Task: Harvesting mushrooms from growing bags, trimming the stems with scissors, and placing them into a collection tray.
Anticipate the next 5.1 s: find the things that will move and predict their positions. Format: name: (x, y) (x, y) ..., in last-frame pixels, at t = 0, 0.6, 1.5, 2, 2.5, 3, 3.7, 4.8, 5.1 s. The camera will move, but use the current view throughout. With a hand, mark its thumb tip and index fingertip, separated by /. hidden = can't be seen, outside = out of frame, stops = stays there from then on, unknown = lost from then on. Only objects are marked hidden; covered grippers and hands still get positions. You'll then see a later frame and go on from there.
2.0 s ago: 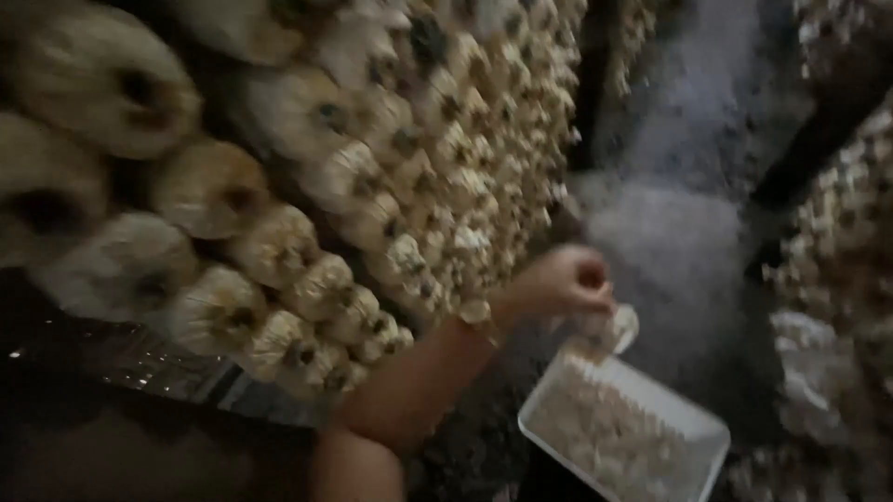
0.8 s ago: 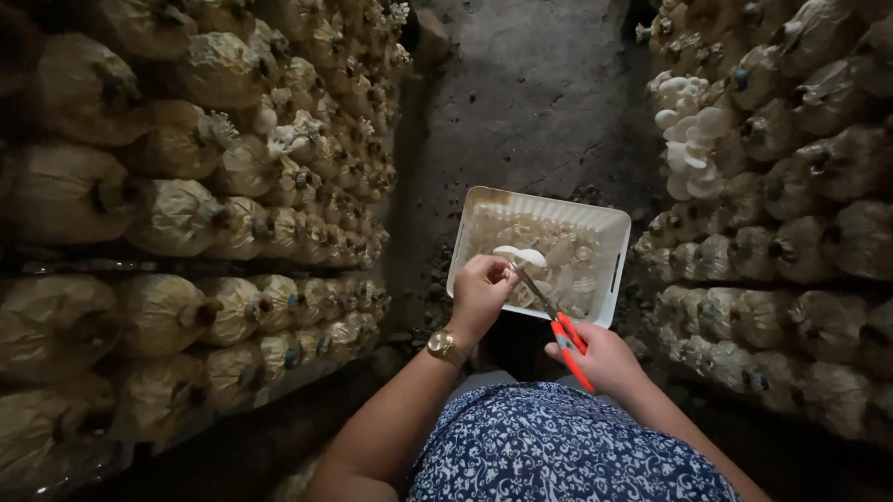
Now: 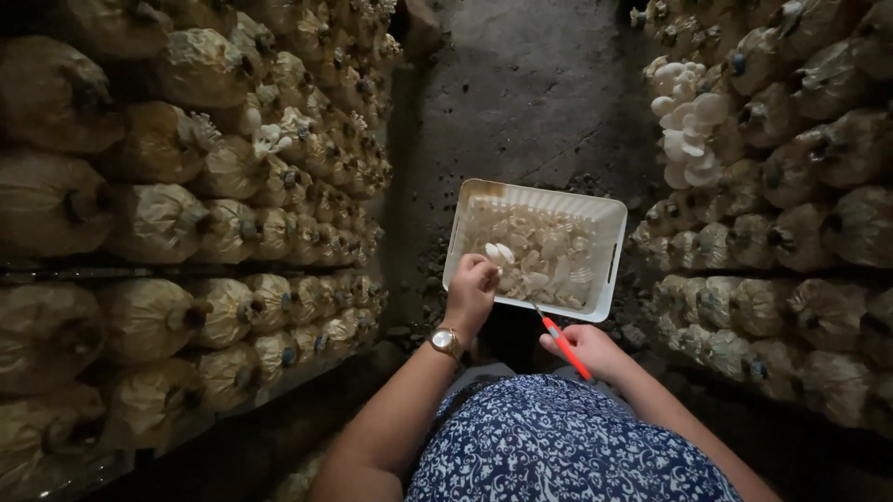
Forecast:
orange-handled scissors: (553, 330) (555, 332) (555, 329) (560, 332) (550, 334) (551, 326) (559, 333) (617, 359) (616, 358)
small white oyster mushroom cluster: (498, 257) (491, 259) (496, 258) (499, 260) (501, 263) (518, 268) (509, 272) hidden hidden
left hand: (499, 275)/(498, 273) (491, 275)/(492, 284) (497, 275)/(502, 281) (504, 280)/(502, 287) (484, 268)/(477, 269) (504, 277)/(499, 275) (510, 275)/(501, 277) (489, 326)/(488, 321) (494, 276)/(494, 287)
right hand: (540, 342)/(564, 357) (545, 346)/(568, 362) (542, 342)/(568, 357) (546, 337)/(563, 352) (543, 341)/(550, 360) (539, 328)/(549, 350) (543, 334)/(559, 352) (601, 367)/(620, 389) (604, 364)/(623, 385)

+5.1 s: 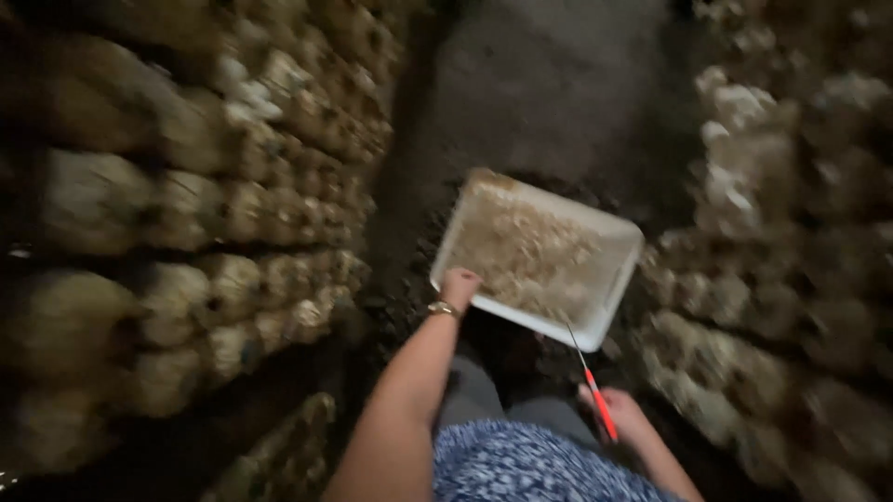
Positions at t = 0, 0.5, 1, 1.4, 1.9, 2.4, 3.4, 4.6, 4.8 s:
orange-handled scissors: (592, 382) (542, 323) (378, 174) (347, 139) (347, 132) (353, 139) (339, 156) (506, 87) (535, 75)
left hand: (483, 272)/(481, 283) (370, 148)/(369, 141) (270, 178)/(269, 169) (284, 175)/(284, 164) (310, 107)/(283, 89) (268, 86)/(262, 74) (262, 128)/(246, 98) outside unknown
right hand: (579, 386)/(593, 410) (530, 329)/(530, 343) (387, 205)/(414, 202) (362, 170)/(386, 165) (371, 154)/(391, 143) (370, 170)/(392, 155) (363, 188)/(383, 172) unknown

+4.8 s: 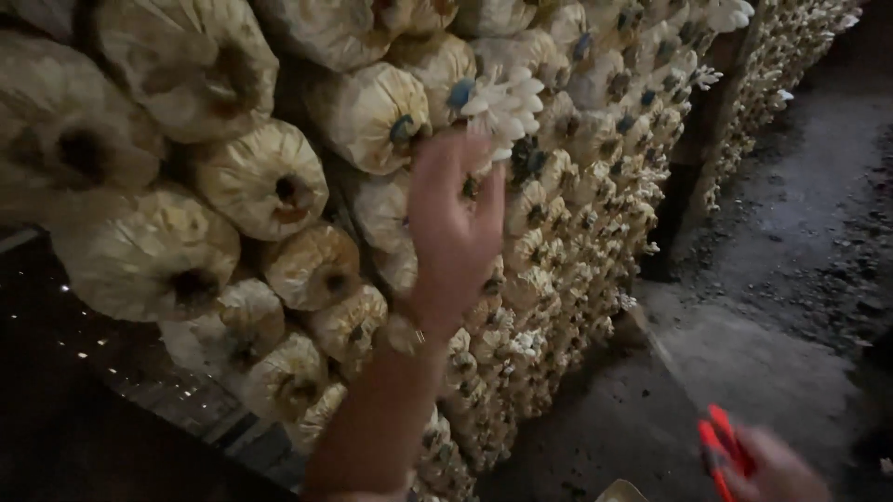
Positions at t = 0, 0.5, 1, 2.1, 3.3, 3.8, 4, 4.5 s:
orange-handled scissors: (712, 430) (591, 205) (593, 164) (685, 257) outside outside outside outside
left hand: (502, 163)/(492, 139) (499, 64)/(503, 67) (489, 42)/(484, 51) (579, 312)/(588, 320) (572, 259)/(568, 222) outside outside outside
right hand: (723, 437)/(709, 431) (590, 240)/(610, 259) (600, 195)/(622, 206) (674, 291)/(695, 314) outside outside outside outside

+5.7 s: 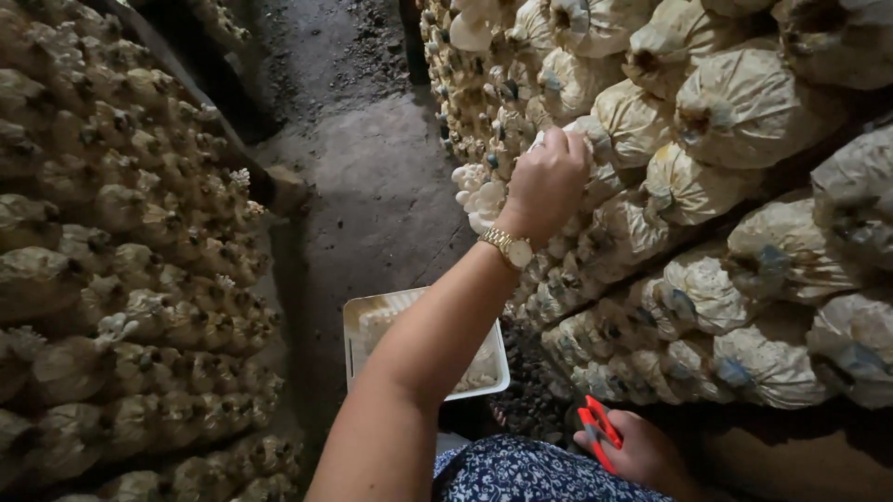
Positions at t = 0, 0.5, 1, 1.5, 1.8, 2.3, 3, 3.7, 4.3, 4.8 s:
orange-handled scissors: (596, 425) (590, 417) (598, 428) (564, 448) (535, 437) (459, 382) (450, 378) (460, 376) (447, 381) (451, 387)
large white oyster mushroom cluster: (561, 151) (557, 156) (536, 127) (516, 200) (446, 274) (411, 292) (402, 308) (411, 328) (417, 336) (415, 338)
left hand: (569, 146)/(566, 159) (583, 150)/(568, 162) (578, 135)/(558, 150) (505, 195)/(513, 203) (449, 275)/(445, 269) (411, 311)/(407, 297) (401, 329)/(399, 316) (398, 342)/(401, 336) (404, 359)/(410, 348) (398, 361)/(403, 351)
right hand: (577, 436)/(614, 449) (571, 430)/(606, 444) (580, 439)/(610, 453) (544, 458)/(563, 462) (513, 446)/(531, 455) (450, 389)/(457, 411) (442, 375)/(448, 407) (449, 370)/(455, 408) (435, 381)/(449, 413) (441, 390)/(455, 420)

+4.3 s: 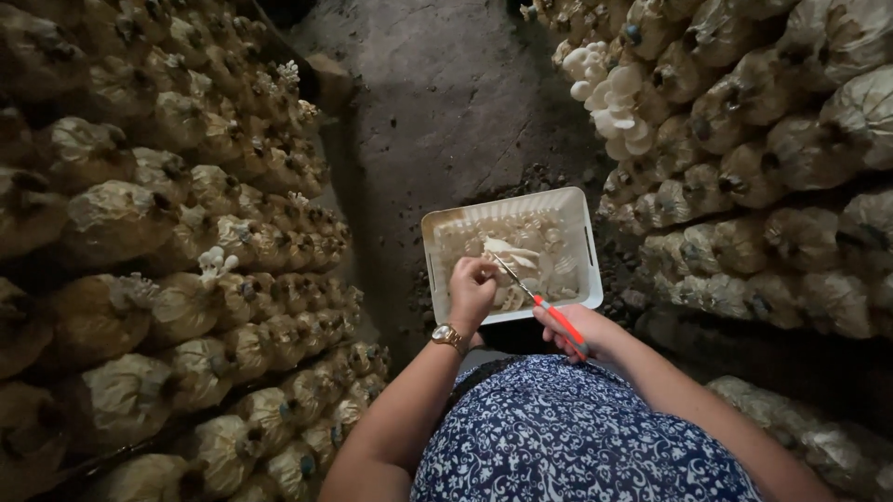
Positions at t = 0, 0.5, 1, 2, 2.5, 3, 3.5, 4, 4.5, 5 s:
orange-handled scissors: (544, 307) (550, 314) (554, 321) (543, 317) (546, 318) (544, 321) (544, 320) (555, 323) stops
left hand: (491, 280)/(497, 270) (485, 282)/(491, 272) (494, 284)/(497, 276) (487, 285)/(481, 275) (491, 282)/(483, 272) (493, 280)/(482, 273) (495, 279)/(486, 272) (497, 285)/(493, 277) (500, 290)/(501, 280) (494, 289)/(499, 289)
right hand: (533, 308)/(546, 338) (540, 317)/(553, 345) (540, 326)/(566, 343) (533, 319)/(548, 350) (535, 322)/(549, 351) (531, 335)/(563, 351) (530, 331)/(560, 346) (540, 325)/(562, 346) (542, 332)/(565, 347) (540, 336)/(569, 349)

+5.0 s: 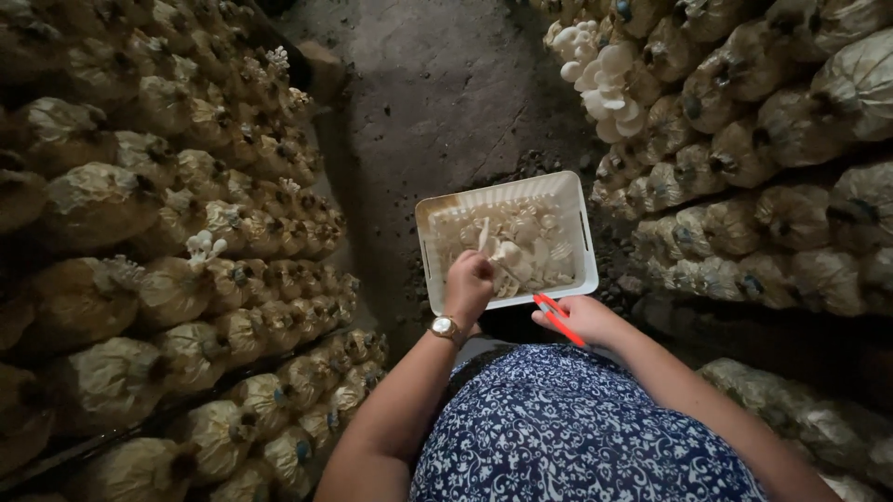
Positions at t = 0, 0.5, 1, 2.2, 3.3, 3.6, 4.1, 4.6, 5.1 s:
left hand: (487, 274)/(492, 274) (478, 275)/(483, 272) (482, 276)/(478, 269) (495, 280)/(483, 274) (485, 278)/(474, 273) (480, 282)/(472, 275) (486, 292)/(483, 282) (490, 272)/(482, 264) (491, 257)/(476, 259)
right hand: (533, 320)/(562, 332) (543, 313)/(569, 330) (535, 321)/(557, 340) (529, 327)/(559, 336) (535, 324)/(555, 341) (538, 320)/(556, 342) (538, 316)/(550, 341) (544, 305)/(554, 328) (529, 323)/(558, 336)

